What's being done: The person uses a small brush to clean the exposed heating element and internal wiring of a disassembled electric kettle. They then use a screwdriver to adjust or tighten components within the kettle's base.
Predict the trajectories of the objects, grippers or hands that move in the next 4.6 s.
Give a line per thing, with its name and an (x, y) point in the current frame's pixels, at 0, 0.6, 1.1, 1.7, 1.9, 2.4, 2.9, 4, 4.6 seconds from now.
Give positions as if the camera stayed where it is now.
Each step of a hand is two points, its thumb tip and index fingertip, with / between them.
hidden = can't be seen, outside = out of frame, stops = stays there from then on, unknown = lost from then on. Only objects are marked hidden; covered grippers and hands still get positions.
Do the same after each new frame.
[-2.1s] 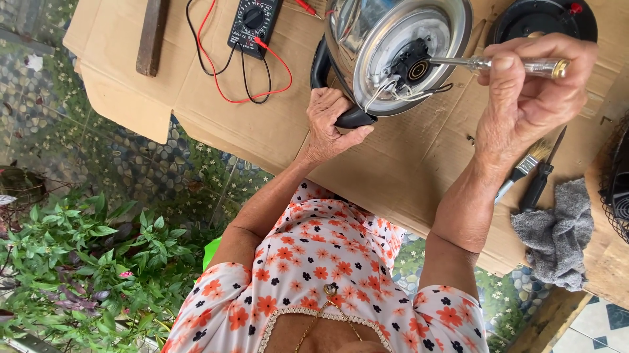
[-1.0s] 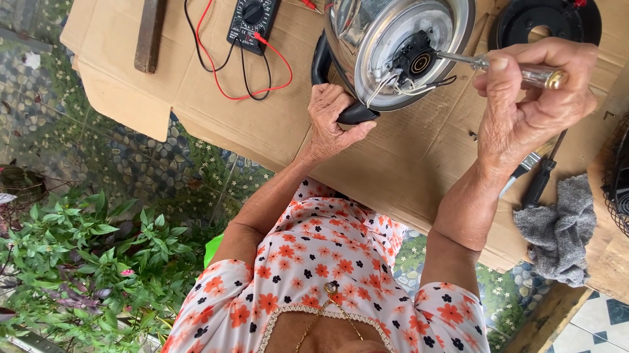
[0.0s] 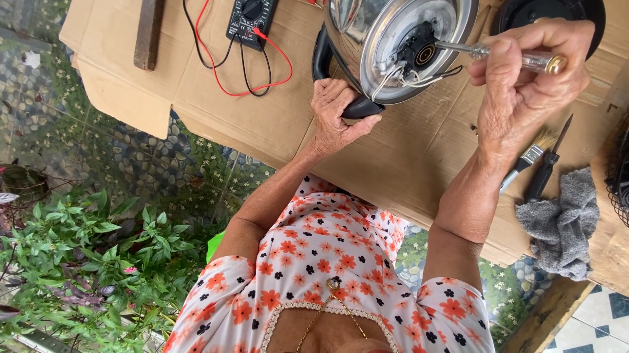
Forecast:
stainless steel electric kettle with black handle: (395, 40) (394, 45) (394, 45) (394, 41) (395, 41) (393, 44) (385, 53) (381, 60) (389, 53)
clear-handled tester screwdriver with brass cap: (500, 56) (487, 59) (491, 57) (475, 78) (473, 86) (475, 96) (466, 111) (480, 105) (487, 102)
right hand: (509, 33)/(515, 42) (482, 43)/(499, 48) (490, 50)/(510, 44) (462, 71)/(473, 71) (465, 85)/(468, 88) (466, 103)/(468, 100) (468, 116)/(475, 104) (488, 102)/(493, 100) (488, 100)/(492, 94)

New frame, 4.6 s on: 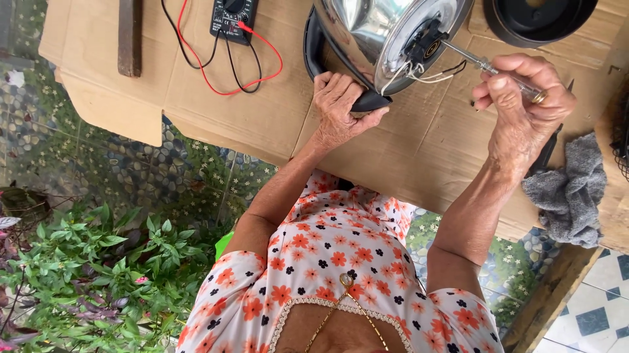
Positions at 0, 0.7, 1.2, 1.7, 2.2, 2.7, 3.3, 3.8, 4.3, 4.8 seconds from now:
stainless steel electric kettle with black handle: (385, 30) (389, 30) (382, 35) (378, 39) (380, 43) (376, 45) (378, 42) stops
clear-handled tester screwdriver with brass cap: (493, 71) (511, 55) (508, 54) (498, 65) (496, 72) (485, 76) (493, 77) (496, 67) (500, 45) (506, 61)
right hand: (495, 67)/(497, 61) (528, 42)/(540, 50) (528, 42)/(538, 47) (519, 66)/(529, 69) (523, 72)/(523, 71) (510, 78)/(510, 79) (511, 80)/(509, 85) (510, 65)/(510, 67) (520, 35)/(517, 56) (513, 53)/(527, 56)

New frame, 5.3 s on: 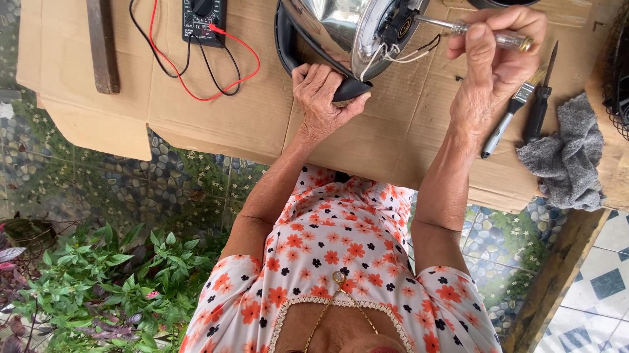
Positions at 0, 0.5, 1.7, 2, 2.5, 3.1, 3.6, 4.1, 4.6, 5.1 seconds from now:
clear-handled tester screwdriver with brass cap: (474, 31) (471, 34) (463, 62) (457, 67) (453, 73) (462, 55) (468, 50) (471, 41) (463, 47) (458, 63)
right hand: (480, 22)/(490, 25) (476, 24)/(484, 26) (471, 56)/(484, 59) (470, 66)/(480, 68) (462, 77)/(473, 79) (466, 60)/(480, 61) (493, 54)/(485, 49) (498, 43)/(495, 41) (490, 48)/(485, 45) (483, 64)/(479, 62)

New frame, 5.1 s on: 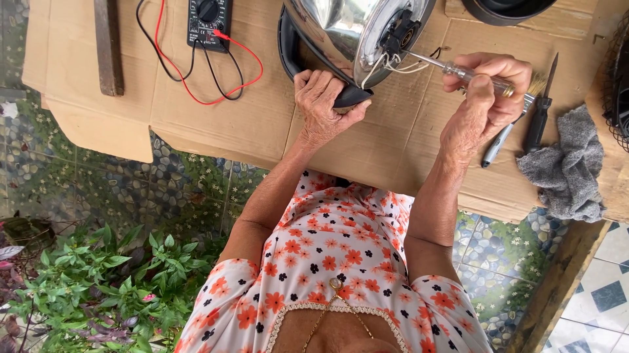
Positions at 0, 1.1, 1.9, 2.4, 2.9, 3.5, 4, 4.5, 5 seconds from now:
clear-handled tester screwdriver with brass cap: (459, 72) (476, 52) (462, 62) (476, 54) (473, 51) (460, 65) (454, 73) (459, 83) (455, 78)
right hand: (483, 73)/(480, 71) (508, 53)/(503, 51) (487, 57)/(482, 58) (510, 55)/(503, 54) (500, 48)/(493, 49) (478, 63)/(475, 61) (473, 78)/(468, 74) (492, 95)/(488, 93) (485, 87)/(483, 85)

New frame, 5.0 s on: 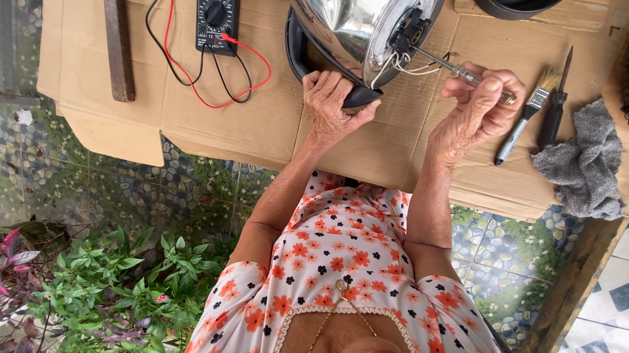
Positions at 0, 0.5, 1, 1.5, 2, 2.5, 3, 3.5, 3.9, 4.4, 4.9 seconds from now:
clear-handled tester screwdriver with brass cap: (464, 75) (465, 75) (465, 77) (470, 70) (476, 58) (474, 61) (477, 59) (479, 62) (472, 65) (482, 61) (477, 69)
right hand: (495, 83)/(493, 80) (491, 82)/(487, 77) (486, 85)/(485, 83) (500, 78)/(490, 75) (499, 63)/(513, 57) (498, 72)/(507, 69) (499, 67)/(508, 65) (491, 67)/(516, 66) (484, 69)/(505, 69) (504, 67)/(517, 69) (504, 75)/(506, 76)

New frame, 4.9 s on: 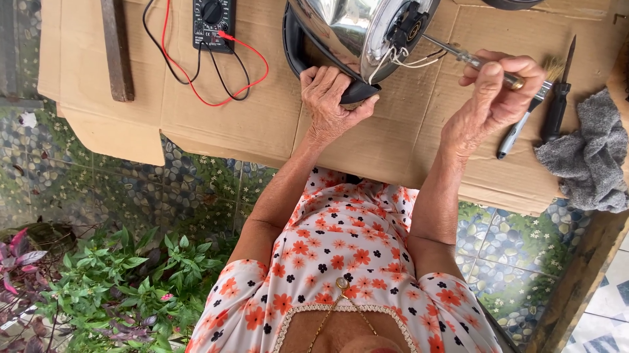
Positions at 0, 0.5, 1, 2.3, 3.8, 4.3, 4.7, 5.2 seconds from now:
stainless steel electric kettle with black handle: (361, 25) (360, 27) (359, 27) (360, 27) (360, 28) (360, 28) (368, 25) (374, 27)
clear-handled tester screwdriver with brass cap: (473, 61) (473, 62) (470, 64) (462, 70) (455, 76) (450, 79) (450, 89) (463, 94)
right hand: (500, 66)/(503, 67) (504, 68)/(506, 69) (495, 74)/(506, 74) (476, 80)/(487, 79) (479, 86)/(479, 83) (455, 84)/(456, 80) (455, 94)/(451, 94) (484, 97)/(484, 100)

